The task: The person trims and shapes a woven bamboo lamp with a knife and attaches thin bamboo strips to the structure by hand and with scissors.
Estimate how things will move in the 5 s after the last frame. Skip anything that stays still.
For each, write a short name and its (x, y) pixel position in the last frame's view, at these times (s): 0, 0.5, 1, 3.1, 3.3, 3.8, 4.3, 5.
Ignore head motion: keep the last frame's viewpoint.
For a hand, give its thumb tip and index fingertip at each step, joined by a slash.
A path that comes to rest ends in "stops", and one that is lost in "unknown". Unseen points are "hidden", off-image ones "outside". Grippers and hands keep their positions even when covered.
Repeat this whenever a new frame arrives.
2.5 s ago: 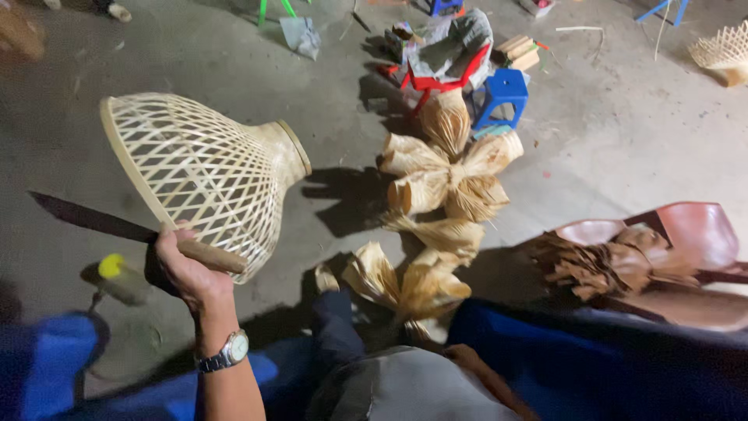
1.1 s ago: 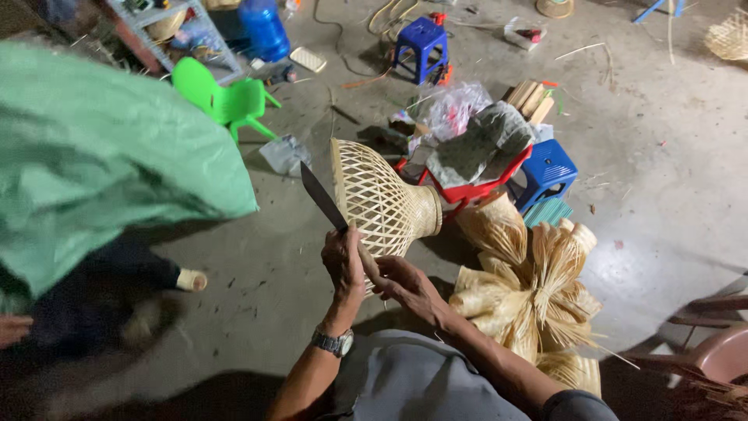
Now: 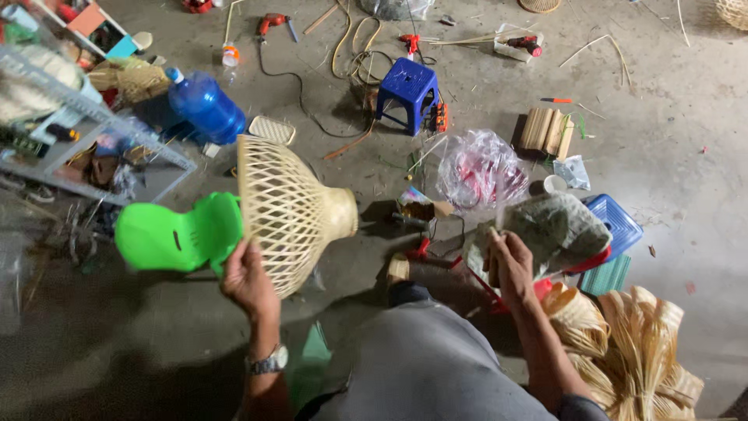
woven bamboo lampshade: (290, 215) (331, 59) outside hidden outside outside outside outside
large knife with wooden handle: (498, 228) (477, 230) (520, 142) outside outside outside outside outside
left hand: (254, 247)/(247, 238) (284, 71)/(281, 68) outside unknown
right hand: (495, 232)/(488, 244) (483, 223)/(478, 237) (515, 135)/(507, 141) outside outside outside outside outside

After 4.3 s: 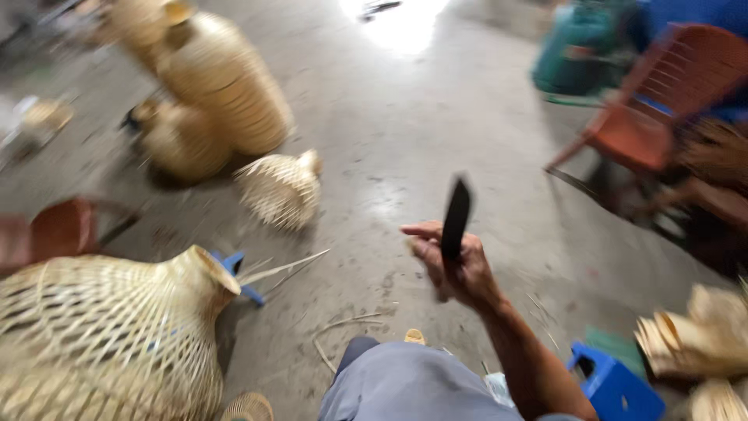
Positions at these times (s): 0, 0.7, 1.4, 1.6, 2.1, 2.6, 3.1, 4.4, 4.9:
woven bamboo lampshade: (105, 339) (63, 325) (47, 250) (52, 209) outside outside outside outside outside
large knife with wooden handle: (451, 243) (403, 226) (347, 165) (341, 161) (225, 116) (71, 55) outside outside outside
left hand: (102, 390)/(108, 390) (100, 397)/(90, 402) (95, 292)/(89, 301) (87, 249)/(79, 258) (1, 175)/outside outside outside outside outside
right hand: (414, 251)/(405, 241) (403, 235)/(410, 232) (348, 175)/(357, 173) (350, 165)/(352, 168) (274, 137)/(283, 141) (57, 66)/(70, 78) outside outside outside

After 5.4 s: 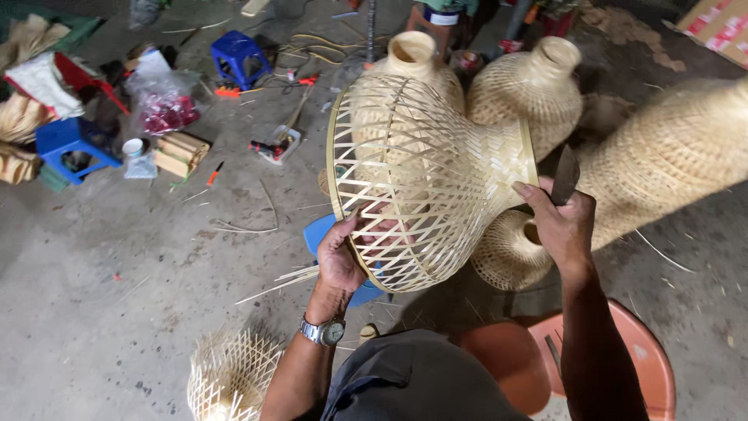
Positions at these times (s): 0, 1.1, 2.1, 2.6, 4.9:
woven bamboo lampshade: (421, 178) (337, 190) (313, 232) (274, 245) (253, 311)
large knife with wooden handle: (563, 185) (434, 105) (361, 133) (347, 139) (326, 290)
left hand: (352, 216)/(383, 201) (265, 249)/(304, 218) (274, 330)/(295, 279) (277, 371)/(283, 320) unknown
right hand: (522, 187)/(525, 179) (405, 126)/(406, 118) (358, 161)/(376, 157) (334, 174)/(357, 172) (308, 292)/(314, 284)

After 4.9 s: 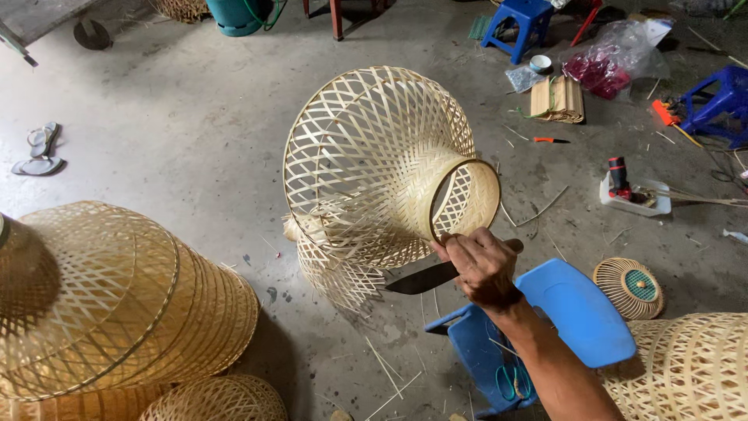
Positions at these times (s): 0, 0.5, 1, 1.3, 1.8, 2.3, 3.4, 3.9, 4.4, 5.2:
woven bamboo lampshade: (386, 173) (373, 169) (375, 205) (386, 245) (383, 360) outside outside outside outside outside
large knife with wooden handle: (446, 270) (440, 271) (454, 302) (478, 360) outside outside outside outside outside outside
right hand: (434, 243)/(449, 247) (426, 238)/(442, 248) (442, 269)/(456, 281) (470, 329)/(470, 331) outside outside outside outside outside outside

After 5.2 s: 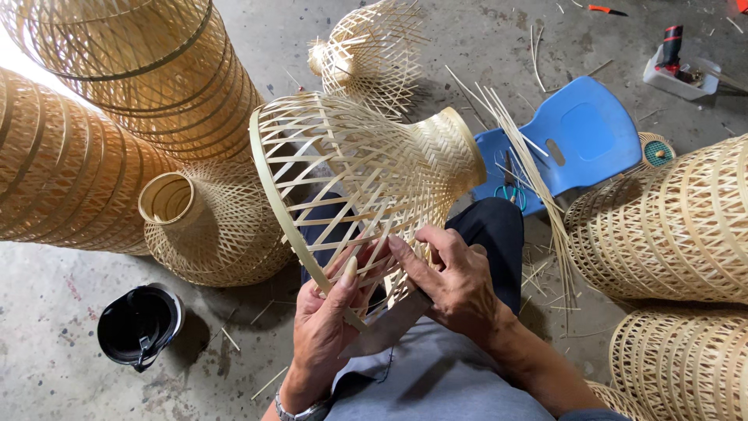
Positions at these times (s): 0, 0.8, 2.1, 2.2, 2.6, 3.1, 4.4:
woven bamboo lampshade: (360, 187) (372, 188) (400, 171) (400, 167) (411, 158) (429, 136) (433, 111)
large knife with wooden handle: (403, 316) (399, 314) (515, 127) (513, 126) (502, 106) (495, 79) (536, 99)
left hand: (347, 271)/(365, 240) (356, 269)/(361, 232) (320, 187)/(335, 187) (320, 186)/(330, 183) (334, 171)/(339, 167) (351, 152)/(345, 148) (359, 157)/(337, 138)
right hand: (406, 274)/(392, 238) (405, 281)/(384, 238) (485, 144)/(498, 139) (485, 143)/(496, 133) (480, 130)/(484, 119) (475, 106)/(493, 107) (507, 117)/(531, 112)

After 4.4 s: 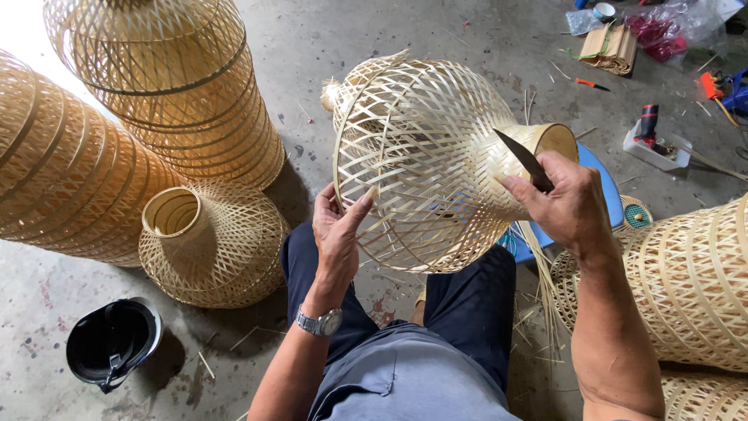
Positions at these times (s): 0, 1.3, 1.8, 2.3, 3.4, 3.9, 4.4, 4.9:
woven bamboo lampshade: (438, 166) (439, 179) (435, 179) (432, 160) (433, 156) (443, 159) (449, 154) (443, 169)
large knife with wooden handle: (531, 167) (519, 185) (522, 153) (525, 174) (530, 212) (548, 241) (552, 261) (539, 259)
left hand: (367, 199)/(347, 178) (332, 196)/(351, 193) (346, 202)/(353, 195) (384, 202)/(340, 172) (326, 189)/(340, 176) (351, 217)/(346, 192) (350, 226)/(341, 195) (347, 218)/(342, 199)
right hand: (504, 179)/(525, 177) (505, 188)/(533, 186) (509, 164)/(536, 169) (507, 177)/(531, 176) (508, 204)/(519, 206) (517, 227)/(524, 225) (517, 241)/(523, 237) (508, 246)/(511, 248)

